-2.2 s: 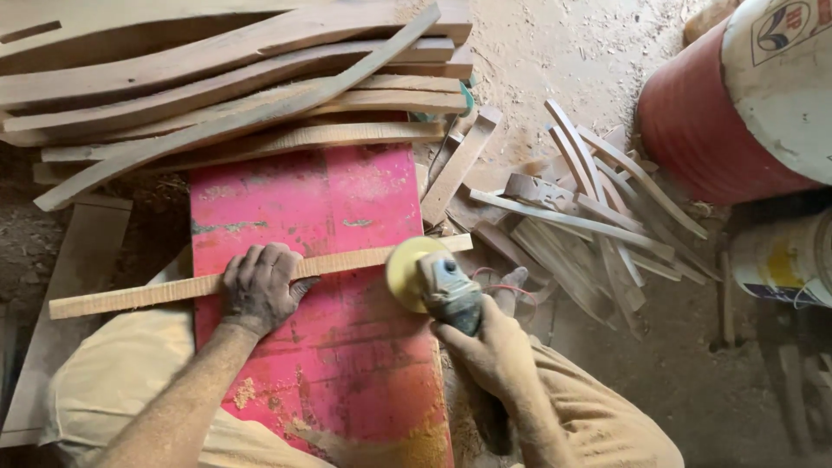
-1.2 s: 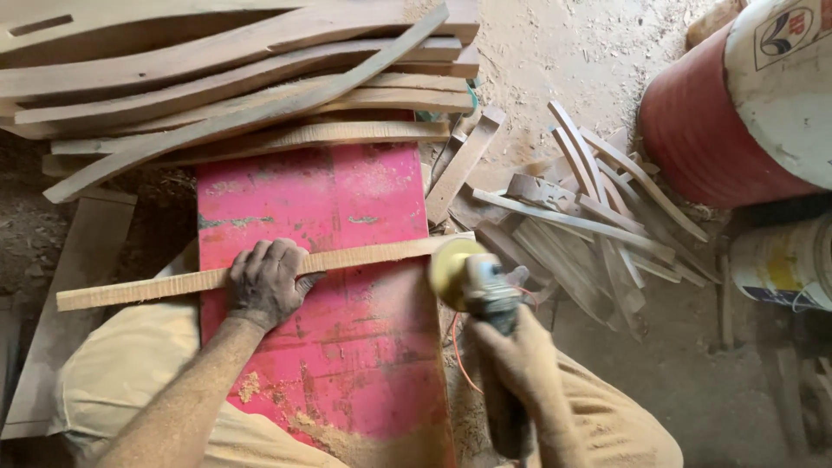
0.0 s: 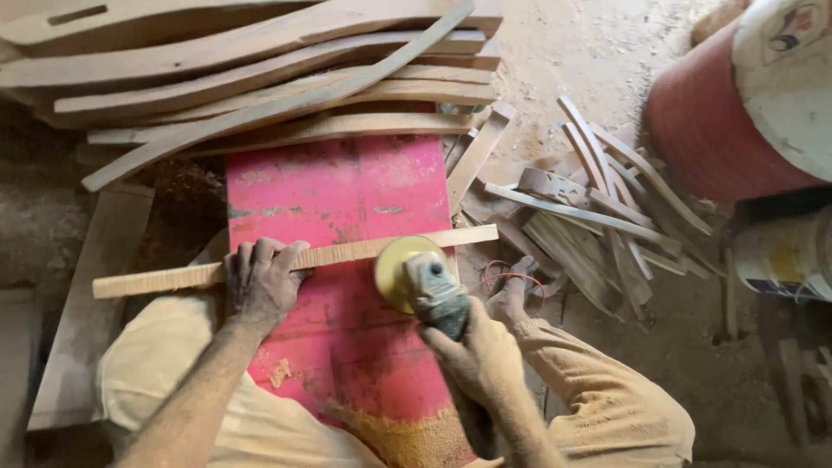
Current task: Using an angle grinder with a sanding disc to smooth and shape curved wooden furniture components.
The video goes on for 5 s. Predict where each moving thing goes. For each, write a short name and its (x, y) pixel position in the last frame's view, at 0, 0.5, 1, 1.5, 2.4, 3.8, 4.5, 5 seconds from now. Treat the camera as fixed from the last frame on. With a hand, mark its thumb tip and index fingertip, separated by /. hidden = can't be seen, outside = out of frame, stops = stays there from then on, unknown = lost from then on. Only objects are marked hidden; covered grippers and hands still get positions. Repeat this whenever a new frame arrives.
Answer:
angle grinder with yellow sanding disc: (446, 316) (435, 311) (467, 305) (527, 307) (407, 322) (440, 304) (529, 298) (423, 319)
curved wooden strip: (296, 260) (293, 257) (291, 258) (295, 261) (311, 258) (311, 259) (324, 261) (321, 260)
left hand: (307, 268)/(305, 243) (311, 269)/(303, 244) (302, 270)/(301, 243) (311, 273)/(309, 246) (276, 281)/(279, 254) (277, 283)/(284, 256) (293, 287)/(293, 260) (238, 294)/(250, 269)
right hand: (426, 330)/(462, 316) (417, 325)/(451, 309) (453, 315)/(476, 304) (514, 301)/(519, 306) (378, 339)/(422, 319) (421, 314)/(450, 302) (516, 285)/(515, 293) (400, 334)/(440, 315)

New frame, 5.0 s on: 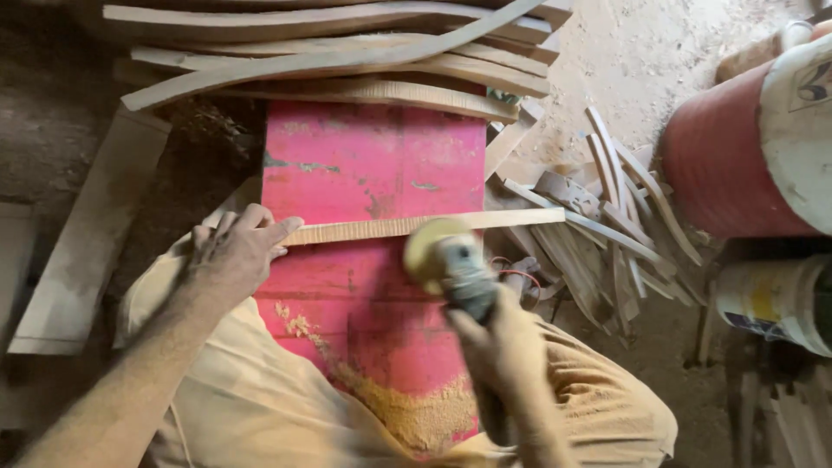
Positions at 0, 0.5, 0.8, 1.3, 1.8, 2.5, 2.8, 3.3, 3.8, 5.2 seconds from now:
angle grinder with yellow sanding disc: (473, 302) (510, 301) (437, 297) (487, 297) (507, 300) (534, 291) (592, 279) (621, 305) (470, 314) (528, 267)
curved wooden strip: (370, 229) (369, 233) (365, 233) (367, 231) (367, 231) (373, 233) (379, 233) (350, 240) (309, 270) (295, 273)
left hand: (284, 249)/(297, 226) (270, 251)/(299, 227) (277, 250)/(297, 227) (269, 249)/(298, 229) (275, 247)/(295, 227) (284, 253)/(294, 228) (282, 257)/(291, 230) (234, 285)/(222, 256) (260, 318)/(243, 298) (240, 292)/(240, 287)
right hand: (451, 312)/(488, 301) (485, 304)/(518, 304) (418, 311)/(460, 295) (465, 300)/(498, 295) (484, 302)/(514, 300) (519, 292)/(533, 290) (584, 259)/(577, 269) (623, 303)/(606, 303) (453, 334)/(476, 302) (512, 274)/(539, 268)

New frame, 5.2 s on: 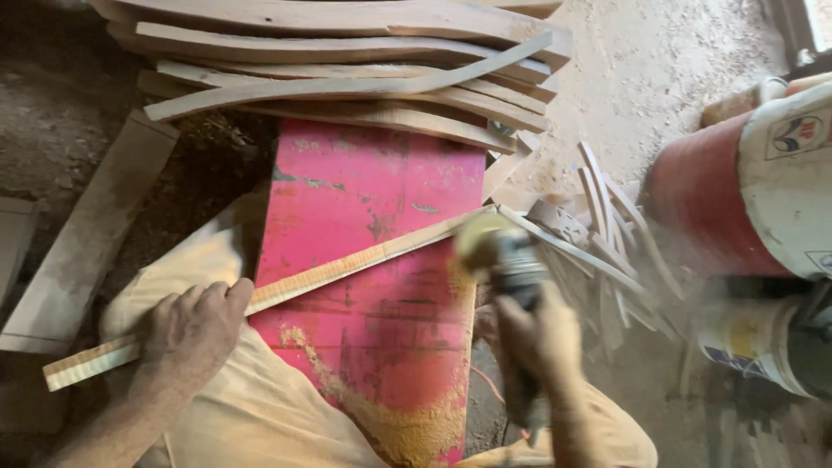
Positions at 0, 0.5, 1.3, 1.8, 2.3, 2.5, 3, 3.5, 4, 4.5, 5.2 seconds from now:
angle grinder with yellow sanding disc: (517, 291) (498, 284) (510, 278) (514, 283) (497, 302) (519, 291) (494, 294) (526, 279) (513, 286) (515, 286) (512, 296)
left hand: (233, 304)/(233, 299) (229, 309)/(228, 303) (225, 311)/(230, 302) (228, 312)/(231, 302) (229, 311)/(234, 298) (229, 309)/(231, 301) (231, 309)/(233, 296) (229, 310)/(231, 301) (228, 306)/(233, 297) (231, 307)/(233, 298) (252, 320)/(235, 300)
right hand: (502, 297)/(528, 293) (474, 292)/(512, 287) (484, 290)/(518, 283) (494, 283)/(526, 284) (479, 311)/(511, 297) (498, 288)/(532, 290) (471, 303)/(504, 285) (508, 283)/(533, 283) (492, 293)/(523, 291) (488, 289)/(521, 286) (496, 299)/(511, 296)

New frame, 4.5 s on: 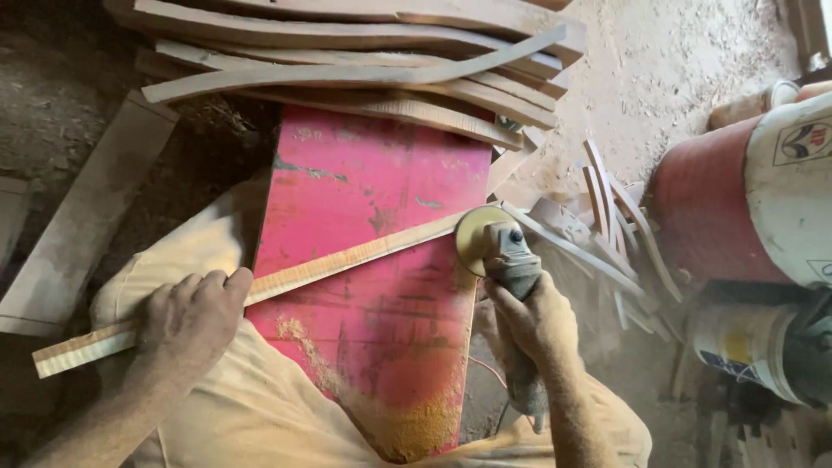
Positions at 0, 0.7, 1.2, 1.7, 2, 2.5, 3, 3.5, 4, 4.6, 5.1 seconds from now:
angle grinder with yellow sanding disc: (516, 282) (513, 292) (432, 318) (450, 300) (480, 282) (419, 308) (474, 275) (408, 315) (479, 281) (549, 256) (520, 263)
curved wooden strip: (283, 281) (283, 276) (311, 273) (311, 269) (312, 268) (312, 269) (309, 268) (307, 271) (310, 270) (319, 268) (313, 264)
left hand: (227, 296)/(229, 288) (248, 310)/(231, 290) (222, 296)/(222, 298) (224, 293)/(222, 298) (225, 294)/(226, 293) (223, 299)/(224, 298) (224, 295)/(223, 296) (220, 299)/(219, 298) (226, 303)/(218, 300) (227, 304)/(223, 296) (227, 313)/(221, 293)
right hand: (489, 285)/(522, 283) (497, 295)/(512, 293) (413, 329)/(435, 301) (425, 313)/(452, 297) (455, 292)/(490, 288) (395, 327)/(417, 298) (447, 284)/(483, 274) (397, 330)/(420, 309) (455, 291)/(489, 280) (529, 248)/(550, 249) (511, 270)/(531, 267)

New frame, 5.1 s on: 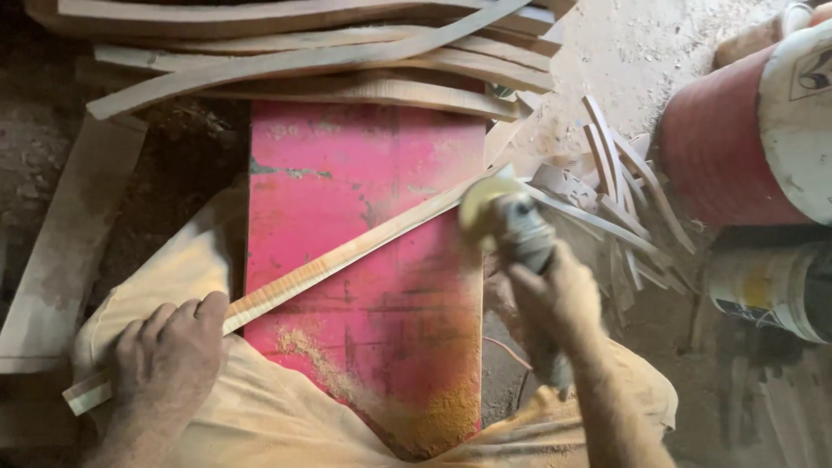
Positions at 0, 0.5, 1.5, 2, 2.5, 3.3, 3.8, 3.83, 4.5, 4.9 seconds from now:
angle grinder with yellow sanding disc: (526, 256) (602, 298) (641, 335) (626, 339) (527, 329) (527, 304) (531, 300) (538, 300) (558, 295) (540, 299)
curved wooden strip: (307, 277) (339, 268) (440, 224) (378, 232) (307, 282) (286, 252) stops
left hand: (222, 339)/(211, 320) (337, 266)/(302, 239) (452, 263)/(432, 270) (299, 247)/(304, 242) (270, 324)/(247, 294) (249, 280)/(279, 228) (249, 283)/(275, 229) stops
right hand: (517, 265)/(539, 258) (624, 287)/(582, 293) (668, 333)/(612, 320) (644, 336)/(591, 327) (508, 336)/(515, 320) (505, 306)/(529, 303) (514, 303)/(533, 295) (519, 300)/(537, 294) (542, 290)/(549, 287) (527, 305)/(546, 291)

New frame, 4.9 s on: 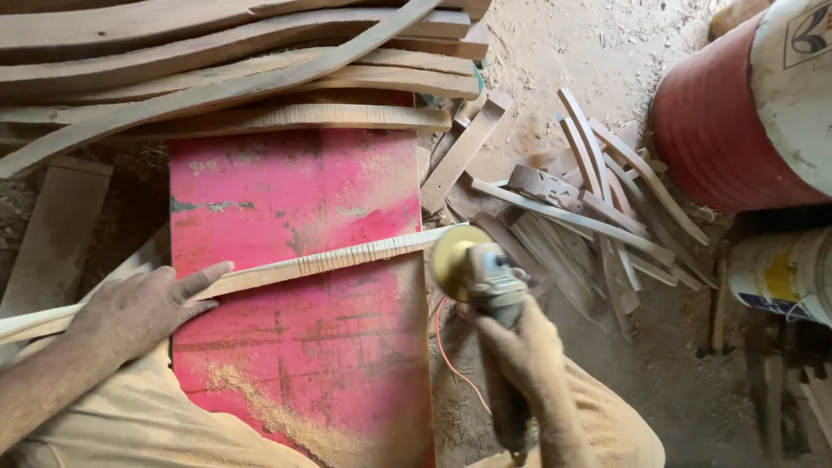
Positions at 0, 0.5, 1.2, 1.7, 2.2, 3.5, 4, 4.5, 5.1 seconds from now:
angle grinder with yellow sanding disc: (498, 312) (524, 318) (446, 325) (399, 324) (491, 308) (460, 324) (519, 320) (411, 332) (432, 324)
left hand: (208, 313)/(227, 262) (167, 315)/(173, 274) (163, 291)/(127, 302) (170, 298)/(133, 296) (173, 299)/(151, 294) (167, 284)/(134, 310) (159, 324)/(159, 285) (157, 291)/(138, 300) (177, 303)/(156, 288)
right hand: (482, 319)/(507, 302) (504, 314)/(516, 311) (424, 337)/(460, 321) (375, 344)/(418, 312) (466, 311)/(478, 305) (442, 339)/(472, 319) (502, 317)/(512, 314) (382, 349)/(429, 330) (401, 328)/(441, 314)

